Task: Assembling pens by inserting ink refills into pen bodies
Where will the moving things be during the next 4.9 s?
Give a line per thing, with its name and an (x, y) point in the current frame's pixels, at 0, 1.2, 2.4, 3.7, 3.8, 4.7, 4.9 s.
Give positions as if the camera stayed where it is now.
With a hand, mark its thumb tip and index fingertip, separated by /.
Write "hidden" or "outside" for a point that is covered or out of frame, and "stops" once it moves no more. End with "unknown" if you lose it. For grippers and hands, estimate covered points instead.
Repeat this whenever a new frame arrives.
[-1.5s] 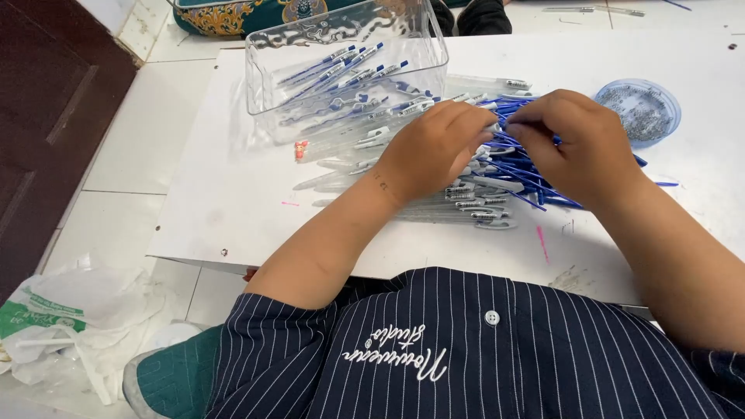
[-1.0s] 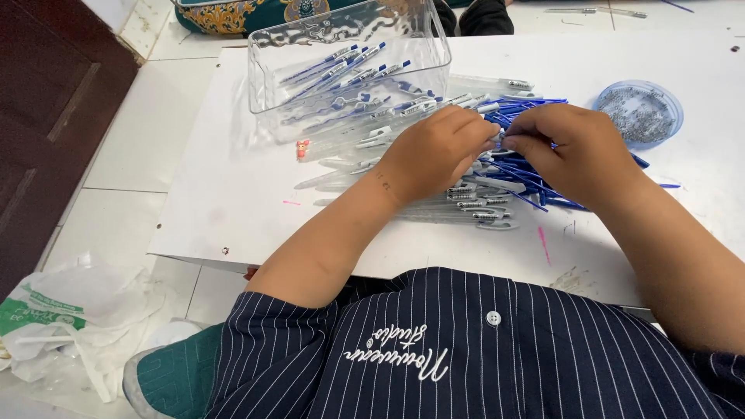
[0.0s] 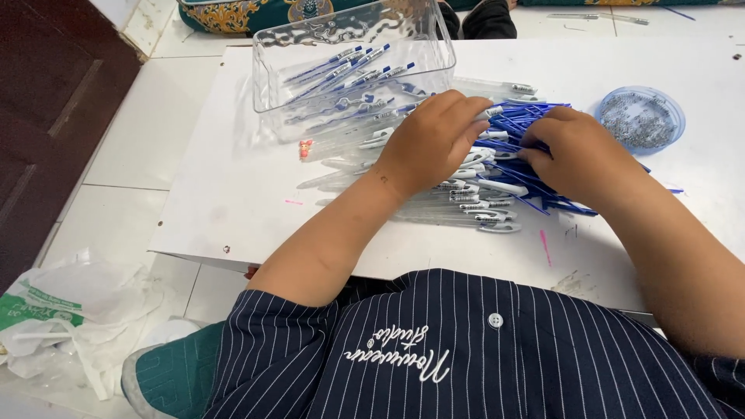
thin blue ink refill: hidden (517, 102) (505, 137) (506, 121) (507, 120) (503, 135) (503, 135)
left hand: (484, 125)/(491, 104) (472, 120)/(483, 110) (488, 142)/(495, 138) (480, 121)/(487, 117) (485, 127)/(491, 120) (485, 140)/(494, 133) (484, 137)/(494, 129)
right hand: (524, 151)/(525, 146) (555, 105)/(544, 106) (521, 138)/(520, 138) (558, 107)/(543, 112) (528, 128)/(528, 125) (514, 144)/(516, 132) (514, 141)/(519, 134)

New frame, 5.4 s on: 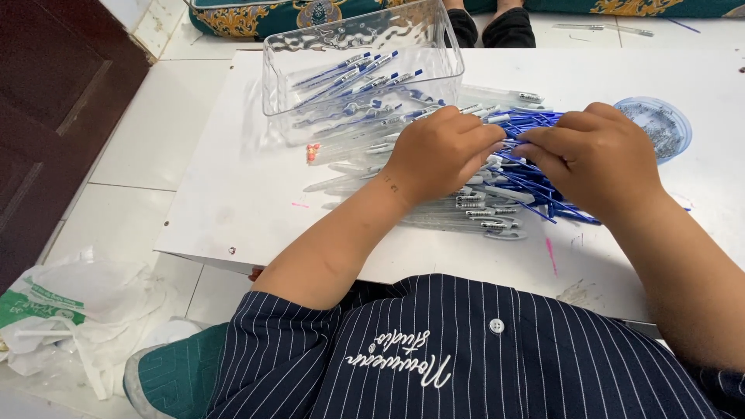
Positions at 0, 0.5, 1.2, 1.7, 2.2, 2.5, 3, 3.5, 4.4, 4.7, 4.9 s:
clear pen body with white clip: hidden (507, 149) (472, 104) (485, 122) (485, 118) (480, 107) (487, 106) (483, 105) (491, 105) stops
thin blue ink refill: (511, 143) (502, 127) (487, 97) hidden hidden hidden (507, 101) (511, 88) (519, 92) stops
dark blue pen plunger: hidden hidden hidden hidden hidden hidden hidden hidden (528, 115) (541, 104) (537, 103)
left hand: (496, 147)/(498, 141) (501, 159)/(504, 143) (478, 114)/(476, 103) (486, 131)/(486, 121) (480, 125)/(484, 115) (472, 120)/(484, 103) (469, 121)/(490, 95) (469, 120)/(484, 98) (474, 121)/(491, 98) stops
right hand: (520, 149)/(526, 143) (510, 160)/(510, 140) (581, 105)/(577, 97) (564, 141)/(565, 141) (569, 110)/(566, 110) (569, 126)/(560, 124) (534, 131)/(537, 120) (530, 144)/(529, 137) (534, 130)/(538, 122) (545, 117)/(548, 111) (550, 111)/(544, 109)

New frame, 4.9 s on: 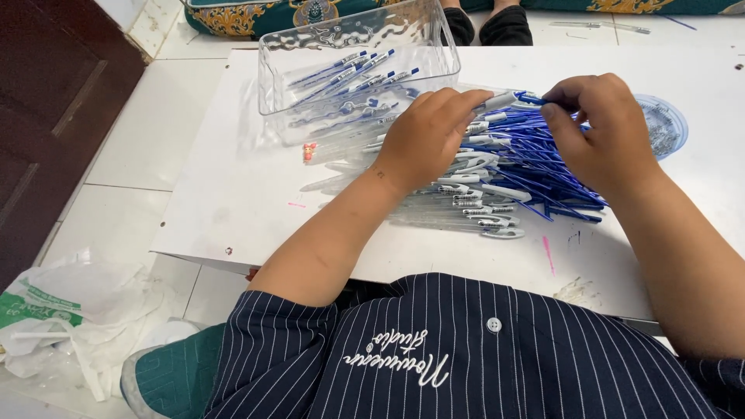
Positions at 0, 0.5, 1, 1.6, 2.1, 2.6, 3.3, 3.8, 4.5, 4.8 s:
clear pen body with white clip: (491, 104) (495, 110) (502, 139) (495, 109) (496, 119) (504, 127) (498, 130) (498, 125) (500, 115) (504, 121)
dark blue pen plunger: (534, 100) (540, 99) (546, 100) (554, 100) (543, 111) hidden hidden (537, 119) (546, 108) (546, 116)
left hand: (468, 120)/(488, 95) (450, 128)/(488, 101) (470, 149)/(503, 124) (451, 128)/(487, 108) (455, 133)/(488, 116) (471, 141)/(495, 127) (491, 149)/(494, 131) (484, 140)/(498, 123) (481, 134)/(492, 113) (487, 141)/(494, 120)
right hand: (547, 107)/(542, 105) (562, 99)/(556, 96) (546, 119)/(533, 116) (581, 93)/(572, 95) (577, 102)/(564, 102) (543, 121)/(532, 119) (537, 128)/(521, 111) (548, 121)/(539, 98) (565, 107)/(568, 100) (567, 107)/(559, 124)

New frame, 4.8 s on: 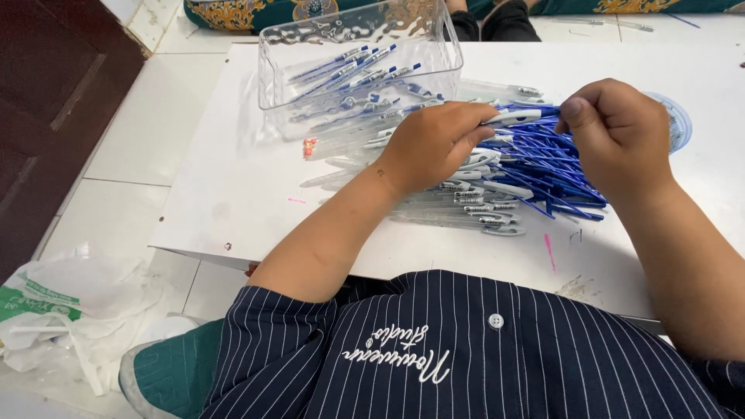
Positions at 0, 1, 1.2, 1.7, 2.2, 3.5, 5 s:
thin blue ink refill: hidden hidden hidden hidden hidden (551, 91) (621, 73)
dark blue pen plunger: (551, 112) (549, 111) (550, 111) (559, 107) (553, 110) (602, 76) (704, 50)
left hand: (490, 137)/(498, 115) (487, 133)/(491, 118) (488, 133)/(491, 116) (487, 130)/(492, 115) (488, 134)/(493, 117) (467, 125)/(496, 107) (479, 123)/(496, 110)
right hand: (572, 103)/(563, 120) (563, 107)/(556, 105) (563, 104)/(546, 131) (581, 79)/(564, 135) (563, 112)/(551, 107) (638, 45)/(627, 80) outside/(721, 37)

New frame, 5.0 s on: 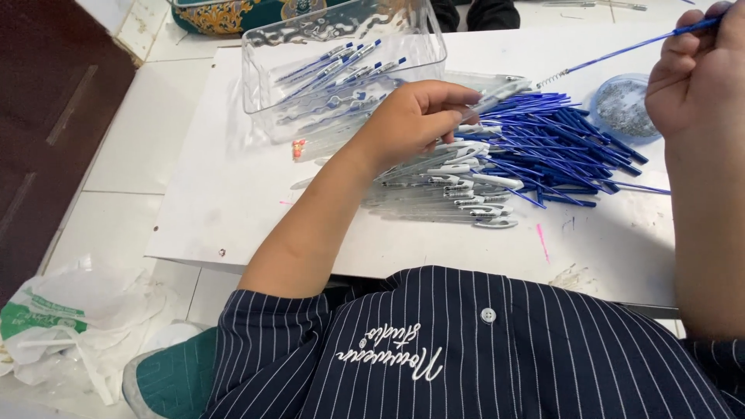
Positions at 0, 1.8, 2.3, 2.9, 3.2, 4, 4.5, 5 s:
clear pen body with white clip: (487, 101) (541, 84) (503, 86) (507, 90) (508, 94) (500, 98) (502, 97) (501, 103)
thin blue ink refill: (611, 55) (672, 24) (629, 46) (619, 50) (593, 62) hidden hidden hidden
dark blue pen plunger: (696, 26) hidden (710, 23) (697, 27) (659, 36) (555, 72) (545, 80) (456, 64)
small metal spring: (549, 79) (624, 34) (571, 65) (566, 67) hidden hidden hidden hidden
left hand: (463, 116)/(481, 101) (520, 95)/(535, 89) (476, 104)/(494, 84) (481, 108)/(498, 91) (479, 111)/(497, 92) (476, 118)/(492, 100) stops
right hand: outside/(713, 11) outside outside/(721, 8) outside/(712, 11) (720, 3)/(680, 22) (580, 47)/(554, 67) (549, 79)/(531, 69) (555, 74)/(546, 106)

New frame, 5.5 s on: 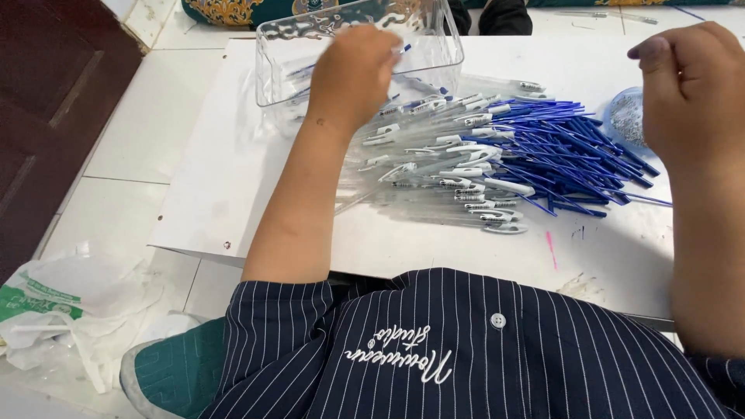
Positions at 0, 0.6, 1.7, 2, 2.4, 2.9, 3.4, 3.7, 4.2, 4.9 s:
clear pen body with white clip: hidden hidden (491, 103) (509, 120) (510, 114) (514, 116) (514, 123) (493, 95) (495, 101) (510, 119)
left hand: (393, 57)/(394, 61) (407, 115)/(395, 122) (465, 118)/(493, 88) (469, 128)/(510, 106) (488, 129)/(515, 106) (486, 135)/(520, 106) (481, 138)/(518, 112) (475, 112)/(501, 85) (475, 115)/(498, 92) (472, 124)/(512, 109)
right hand: (653, 40)/(634, 54) (620, 124)/(639, 124) (566, 102)/(548, 92) (538, 115)/(532, 112) (535, 121)/(533, 118) (541, 118)/(538, 115) (530, 123)/(534, 115) (522, 150)/(528, 135) (536, 123)/(531, 118) (534, 125)/(525, 121)

